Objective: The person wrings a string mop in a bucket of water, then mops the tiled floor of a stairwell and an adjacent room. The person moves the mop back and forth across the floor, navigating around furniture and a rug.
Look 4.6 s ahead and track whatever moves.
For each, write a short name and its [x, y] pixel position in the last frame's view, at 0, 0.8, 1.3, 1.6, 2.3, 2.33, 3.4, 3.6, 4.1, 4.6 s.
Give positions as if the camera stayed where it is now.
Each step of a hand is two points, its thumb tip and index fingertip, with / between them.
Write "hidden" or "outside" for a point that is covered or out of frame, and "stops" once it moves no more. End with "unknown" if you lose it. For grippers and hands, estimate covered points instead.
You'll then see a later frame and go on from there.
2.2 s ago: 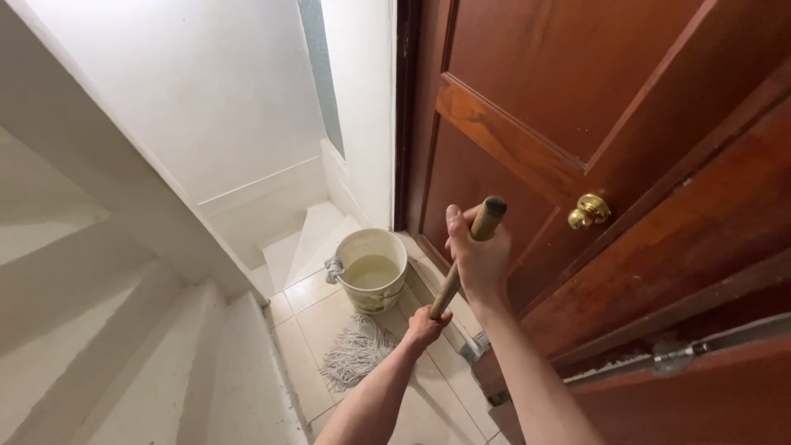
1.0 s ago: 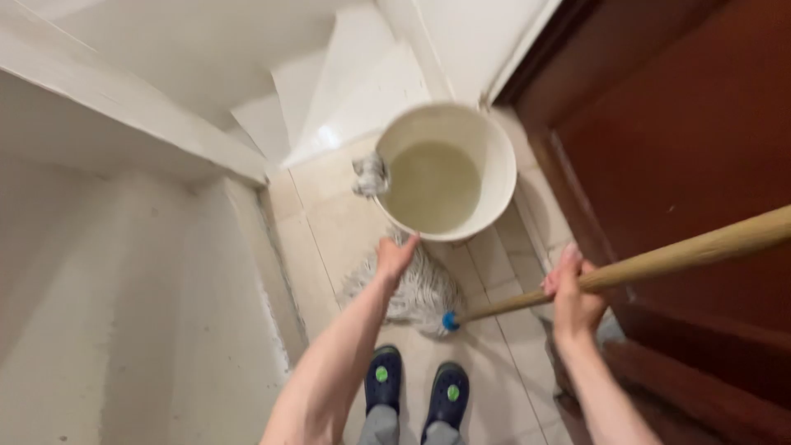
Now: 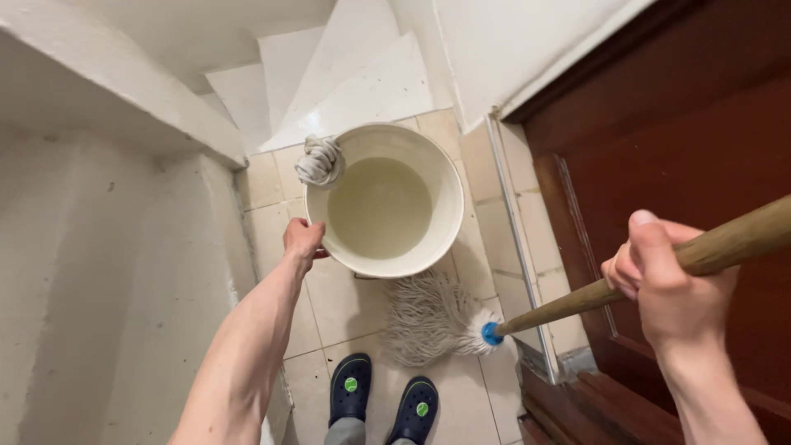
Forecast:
string mop with wooden handle: [562, 308] [499, 243] [564, 10] outside outside outside outside outside outside outside
white plastic bucket: [384, 200] [325, 224] [314, 219] stops
left hand: [320, 225]/[314, 226] [259, 263]/[249, 261] [463, 173]/[420, 100] outside [436, 15]/[405, 29] [445, 16]/[413, 30] [537, 299]/[526, 296] [540, 344]/[533, 344] outside outside
right hand: [636, 221]/[644, 280] [633, 56]/[625, 129] outside unknown

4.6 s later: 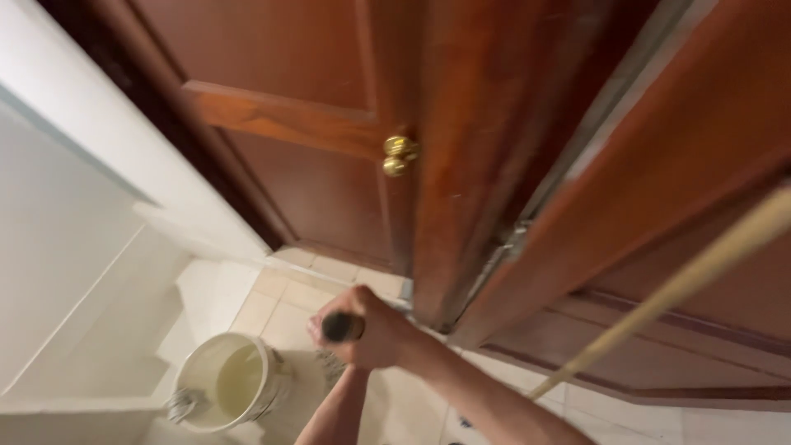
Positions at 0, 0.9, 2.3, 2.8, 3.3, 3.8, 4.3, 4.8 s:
string mop with wooden handle: [339, 329] outside outside outside outside outside outside outside
left hand: [420, 345]/[415, 346] outside [490, 416]/[481, 418] outside outside outside outside outside
right hand: [318, 333]/[338, 349] [370, 439]/outside outside outside outside outside outside outside

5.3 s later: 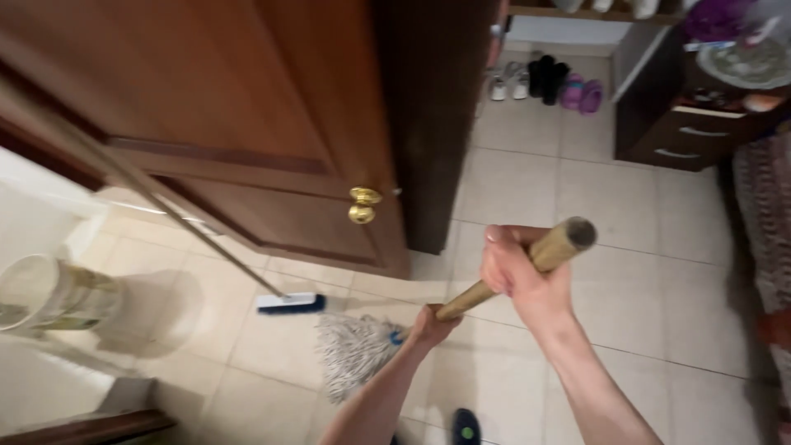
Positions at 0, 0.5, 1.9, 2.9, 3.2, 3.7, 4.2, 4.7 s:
string mop with wooden handle: [457, 305] [468, 308] [221, 408] [392, 329] [376, 395] [391, 444] [487, 304] [577, 268]
left hand: [460, 320]/[451, 313] [464, 318]/[463, 320] [266, 402]/[262, 401] [401, 331]/[400, 333] [388, 385]/[387, 384] [391, 429]/[392, 427] [455, 302]/[453, 311] [546, 285]/[544, 284]
right hand: [489, 229]/[497, 277] [571, 224]/[582, 234] [163, 323]/[194, 335] [393, 238]/[428, 263] [380, 302]/[410, 322] [381, 394]/[419, 411] [574, 250]/[616, 268] [701, 167]/[742, 189]

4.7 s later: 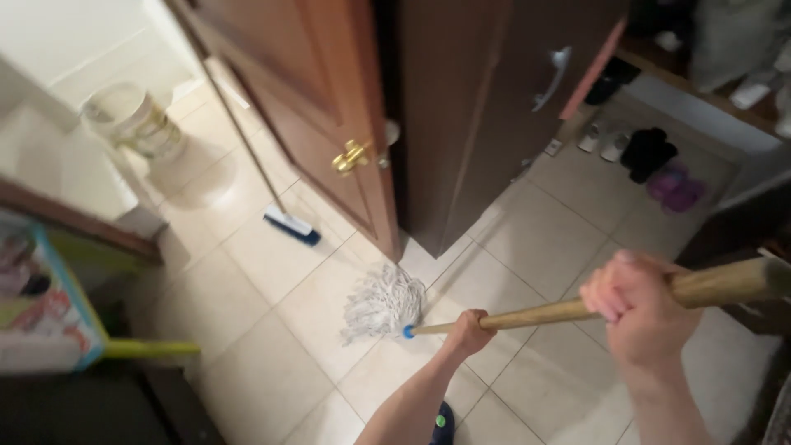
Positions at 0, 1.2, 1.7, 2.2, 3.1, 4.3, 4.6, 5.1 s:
string mop with wooden handle: [501, 321] [438, 382] [681, 350] [694, 370] outside outside [723, 410] outside
left hand: [490, 332]/[489, 330] [421, 364]/[419, 367] [596, 332]/[601, 318] [632, 364]/[629, 361] outside [736, 376]/[728, 365] [648, 388]/[643, 386] outside
right hand: [616, 271]/[635, 310] [603, 291]/[591, 332] outside outside outside outside outside outside

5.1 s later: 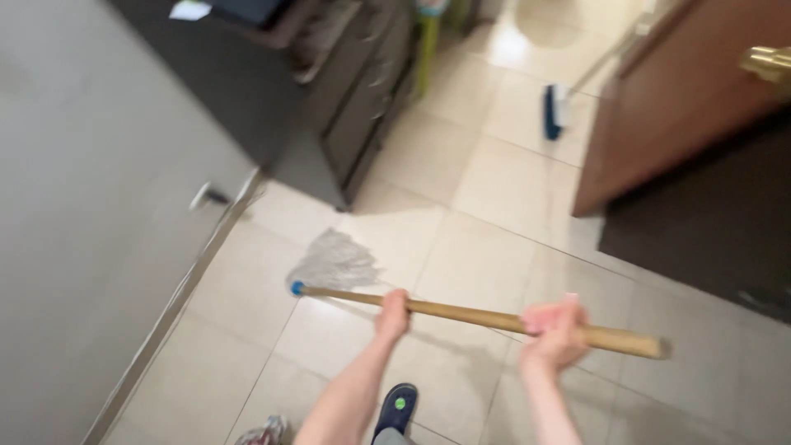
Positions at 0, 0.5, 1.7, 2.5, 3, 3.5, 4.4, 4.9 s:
string mop with wooden handle: [423, 308] [312, 341] outside outside [373, 347] [263, 355] [366, 236] [204, 369]
left hand: [408, 308]/[408, 301] [300, 346]/[302, 337] outside outside [357, 351]/[367, 332] [273, 367]/[273, 354] [379, 251]/[379, 247] [237, 373]/[235, 364]
right hand: [573, 302]/[557, 321] [387, 323]/[394, 344] outside outside [503, 356]/[493, 388] [308, 288]/[324, 313] [477, 96]/[481, 132] [231, 254]/[242, 279]

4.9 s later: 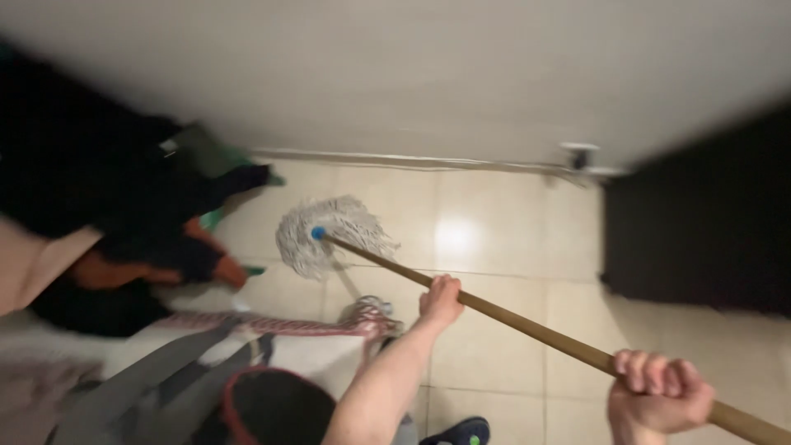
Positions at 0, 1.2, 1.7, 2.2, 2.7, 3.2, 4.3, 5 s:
string mop with wooden handle: [476, 303] [432, 232] [767, 364] [765, 406] [509, 294] [363, 298] [624, 312] outside
left hand: [454, 303]/[459, 296] [407, 224]/[410, 229] [677, 323]/[680, 326] [721, 397]/[722, 391] [492, 303]/[492, 295] [355, 301]/[357, 297] [595, 300]/[588, 298] outside
right hand: [687, 361]/[671, 394] [586, 216]/[586, 256] outside outside unknown

